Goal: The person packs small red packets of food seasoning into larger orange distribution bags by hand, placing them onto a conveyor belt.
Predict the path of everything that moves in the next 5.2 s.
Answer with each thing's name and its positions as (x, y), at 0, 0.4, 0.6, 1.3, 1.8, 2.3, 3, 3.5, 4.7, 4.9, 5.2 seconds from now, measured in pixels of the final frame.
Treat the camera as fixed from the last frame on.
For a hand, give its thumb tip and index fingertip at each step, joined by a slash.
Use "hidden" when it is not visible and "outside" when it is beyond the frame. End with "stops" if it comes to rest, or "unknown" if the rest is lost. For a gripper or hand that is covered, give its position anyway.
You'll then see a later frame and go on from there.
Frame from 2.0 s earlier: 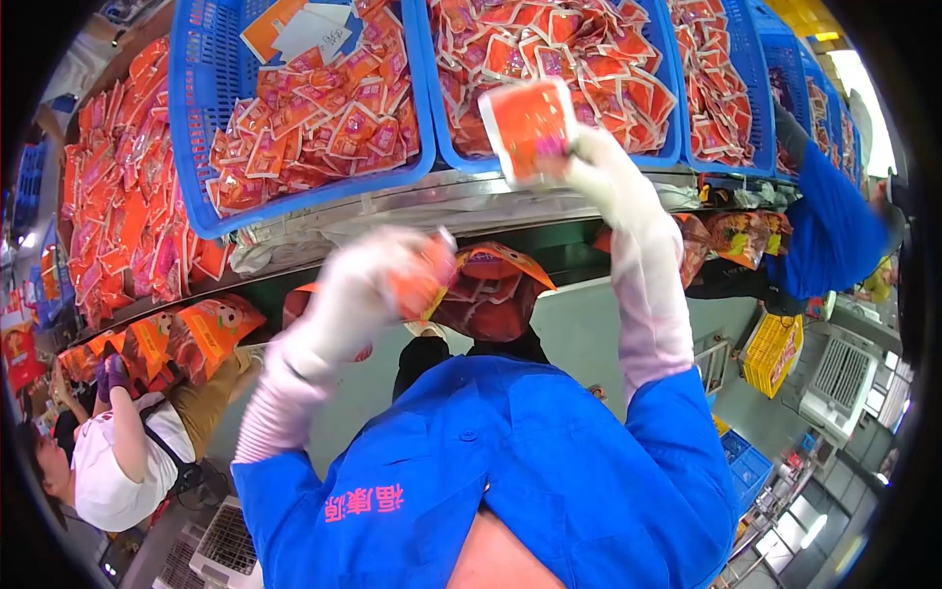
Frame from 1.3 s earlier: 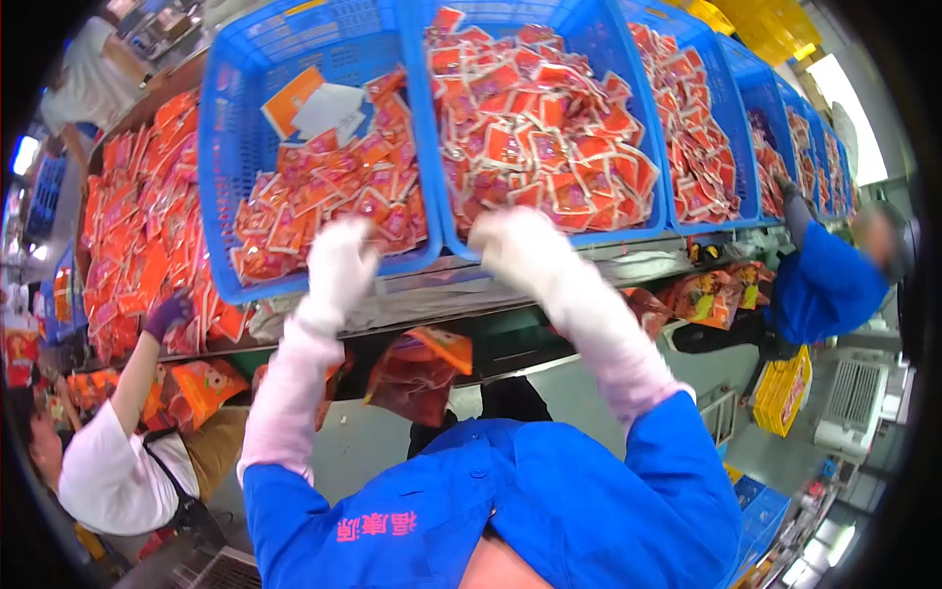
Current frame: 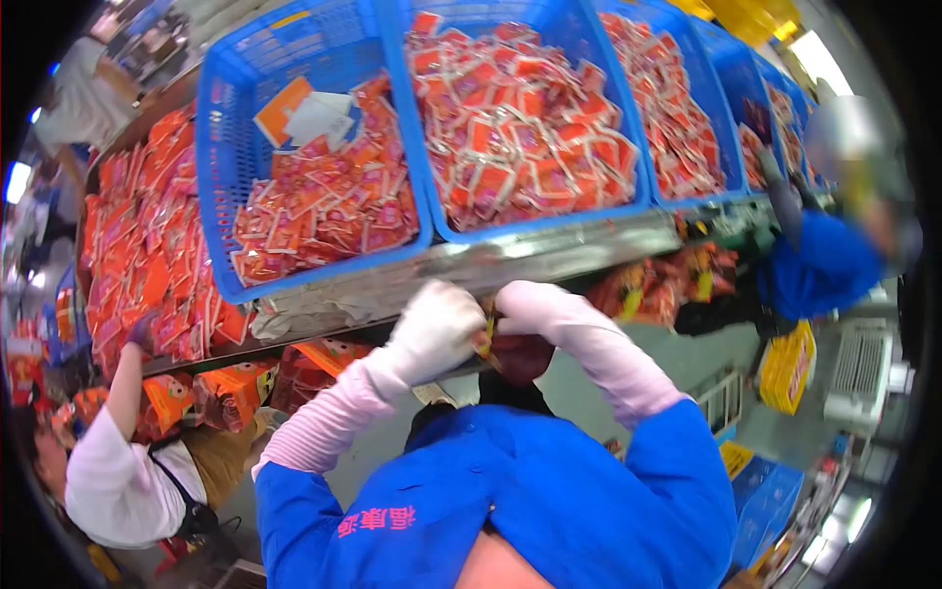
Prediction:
large orange bag: (512, 346) (492, 327) (492, 327) (492, 327) hidden hidden hidden hidden hidden hidden hidden
large orange bag: (640, 290) (640, 290) (640, 290) (559, 310) (504, 328) hidden hidden hidden hidden hidden hidden
large orange bag: hidden (687, 274) (687, 274) (687, 274) (687, 274) (687, 274) (531, 300) (486, 321) (377, 342) (360, 345) hidden
left hand: (469, 327)/(466, 320) (392, 216)/(385, 210) (439, 222)/(440, 213) (537, 354)/(535, 353) (388, 169)/(387, 169) (583, 282)/(585, 273) (541, 361)/(549, 353) (475, 372)/(478, 369) (381, 208)/(379, 205) (366, 228)/(362, 224) (365, 219)/(350, 207)
right hand: (502, 317)/(498, 310) (482, 205)/(484, 201) (583, 183)/(572, 168) (522, 327)/(525, 325) (541, 194)/(535, 193) (612, 303)/(595, 286) (530, 340)/(529, 335) (489, 362)/(485, 359) (574, 196)/(577, 185) (607, 286)/(610, 273) (760, 432)/(797, 413)

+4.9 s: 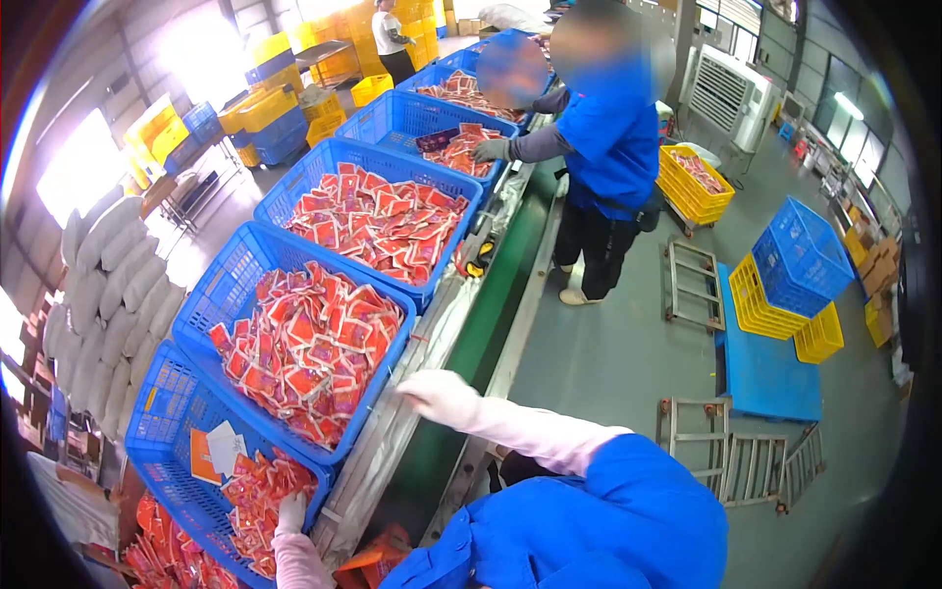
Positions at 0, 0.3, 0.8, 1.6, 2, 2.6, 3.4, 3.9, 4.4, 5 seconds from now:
left hand: (302, 492)/(301, 491) (292, 489)/(282, 489) (291, 487)/(291, 495) (298, 481)/(294, 490) (299, 475)/(295, 481) (277, 463)/(278, 473) (302, 503)/(282, 503) (416, 484)/(390, 462) (487, 448)/(456, 427) (627, 435)/(619, 434)
right hand: (413, 398)/(404, 390) (584, 347)/(605, 281) (464, 560)/(438, 544) (640, 535)/(642, 537) (638, 470)/(637, 463) (635, 492)/(634, 487) (632, 471)/(627, 471) (627, 398)/(621, 396) (676, 558)/(676, 560) (723, 473)/(719, 471)

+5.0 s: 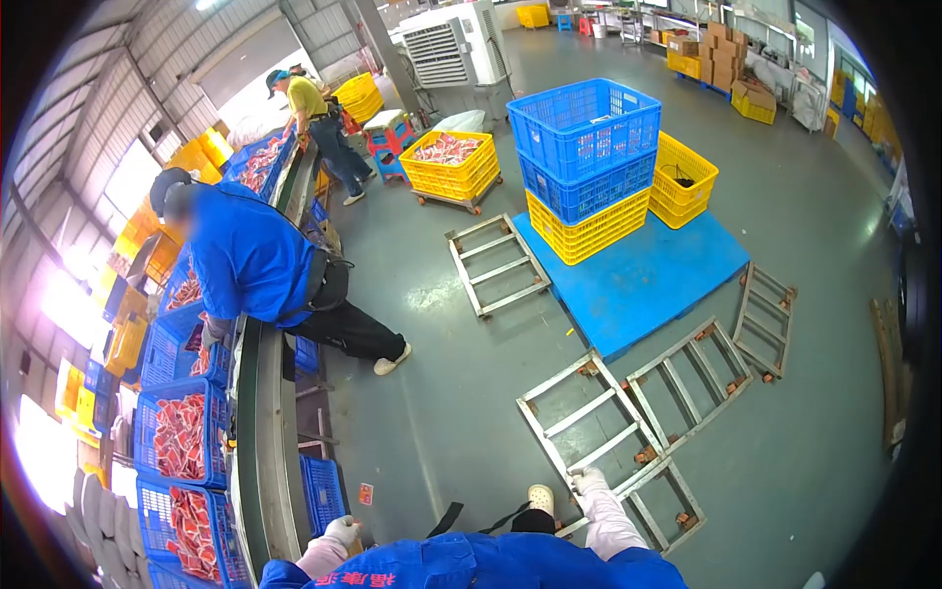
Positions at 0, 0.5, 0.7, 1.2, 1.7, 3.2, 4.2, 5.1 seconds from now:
empty blue plastic crate: (322, 493) (322, 493) (322, 493) (322, 493) hidden hidden hidden (326, 475)
left hand: (361, 526)/(360, 525) (342, 523)/(340, 524) (291, 508)/(279, 497) (268, 479)/(262, 472) (263, 477)/(259, 475) (269, 481)/(267, 484) (278, 537)/(278, 534) (288, 535)/(282, 531)
right hand: (574, 480)/(572, 477) (582, 498)/(591, 500) (539, 462)/(544, 467) (374, 461)/(375, 460) (318, 476)/(320, 474) (361, 450)/(365, 448) (383, 501)/(389, 495) (304, 477)/(315, 470)

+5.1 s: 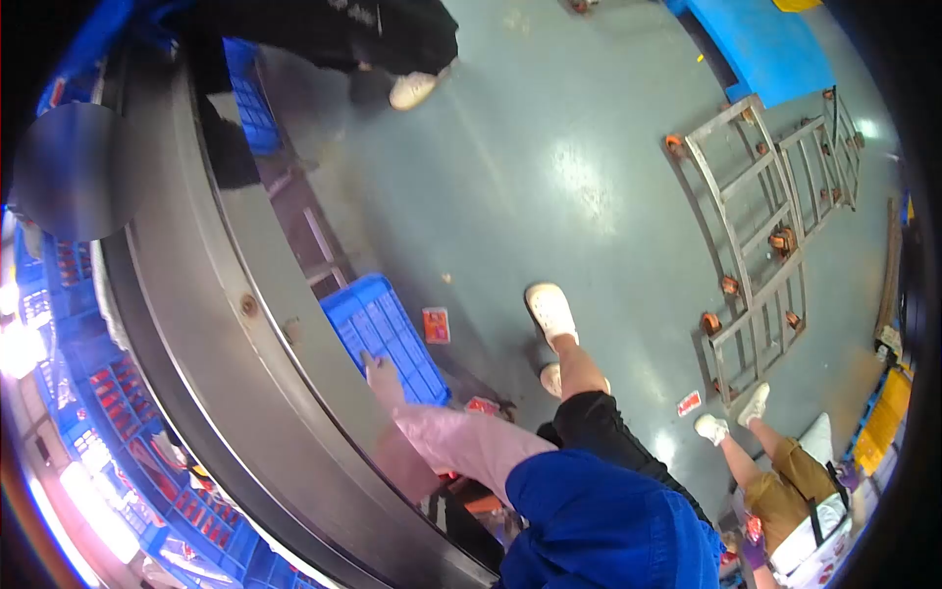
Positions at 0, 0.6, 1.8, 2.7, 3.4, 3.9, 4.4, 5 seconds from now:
empty blue plastic crate: (386, 339) (498, 468) (875, 330) stops
left hand: (449, 558)/(424, 549) (496, 530)/(466, 512) (779, 495)/(775, 465) outside outside outside outside outside
right hand: (356, 377)/(367, 347) (534, 323)/(537, 247) (854, 353)/(851, 351) (647, 532)/(635, 505) outside outside outside outside

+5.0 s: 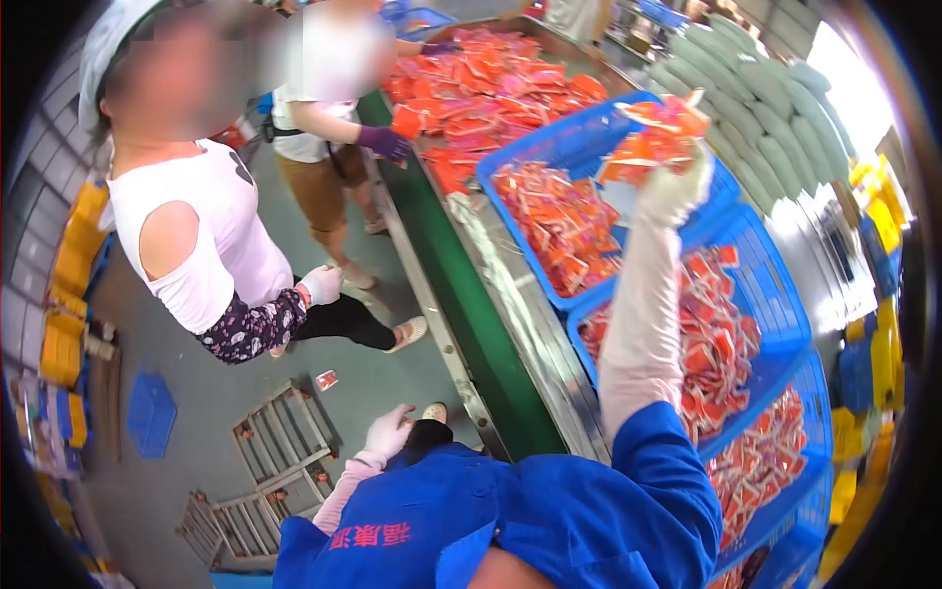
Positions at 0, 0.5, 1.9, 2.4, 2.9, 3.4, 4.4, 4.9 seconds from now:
white handwritten paper label: (623, 204) (623, 204) (623, 204) (614, 197) (663, 195) (622, 234) stops
white handwritten paper label: hidden (639, 205) (639, 205) (639, 205) (676, 205) (652, 210) stops
bunch of orange-red packets: hidden (570, 234) (573, 269) (570, 260) (570, 260) (566, 265) hidden hidden
bunch of white-edged red packets: hidden hidden hidden hidden hidden (718, 288) (720, 314) (692, 346)
left hand: (411, 421)/(412, 409) (430, 417)/(432, 405) (565, 261)/(575, 252) (612, 229)/(619, 205) (663, 225)/(668, 200) (567, 260)/(574, 262) (710, 301)/(714, 281) (682, 343)/(687, 332)
right hand: (662, 149)/(677, 135) (550, 325)/(553, 300) (610, 376)/(614, 376) (612, 377)/(616, 374) (605, 380)/(613, 377) (611, 379)/(617, 376) (726, 328)/(736, 336) (681, 361)/(692, 357)

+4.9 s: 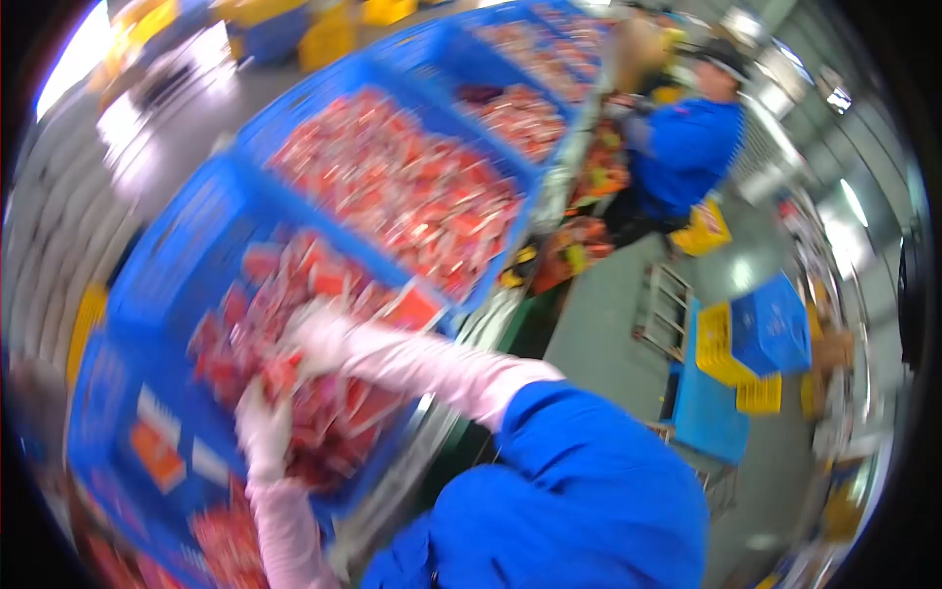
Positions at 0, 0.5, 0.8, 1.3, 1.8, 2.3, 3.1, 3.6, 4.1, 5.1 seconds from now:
bunch of white-edged red packets: (280, 353) (324, 396) (326, 400) (317, 419) hidden hidden hidden hidden hidden hidden
white-edged red seasoning packet: hidden hidden hidden (380, 366) (475, 425) (508, 370) hidden hidden hidden hidden
white-edged red seasoning packet: hidden hidden hidden hidden hidden hidden hidden (374, 492) (588, 316) hidden
small orange-red seasoning packet: hidden hidden hidden hidden hidden hidden hidden (345, 515) (547, 347) hidden
large orange bag: hidden hidden hidden (553, 346) (553, 346) (528, 376) (465, 519) stops
large orange bag: hidden hidden hidden hidden hidden (559, 262) (559, 262) (559, 262) (518, 348) (478, 409)
left hand: (286, 384)/(270, 375) (355, 441)/(315, 415) (357, 470)/(324, 449) (279, 511)/(267, 507) (492, 437)/(482, 431) (525, 408)/(521, 403) (303, 548)/(289, 542) (335, 533)/(328, 522) (560, 368)/(551, 362) (504, 481)/(501, 480)
right hand: (304, 370)/(292, 351) (355, 378)/(334, 335) (388, 390)/(354, 370) (378, 370)/(371, 357) (504, 463)/(466, 430) (537, 376)/(535, 376) (381, 491)/(367, 491) (382, 502)/(363, 492) (593, 328)/(582, 315) (502, 426)/(492, 419)

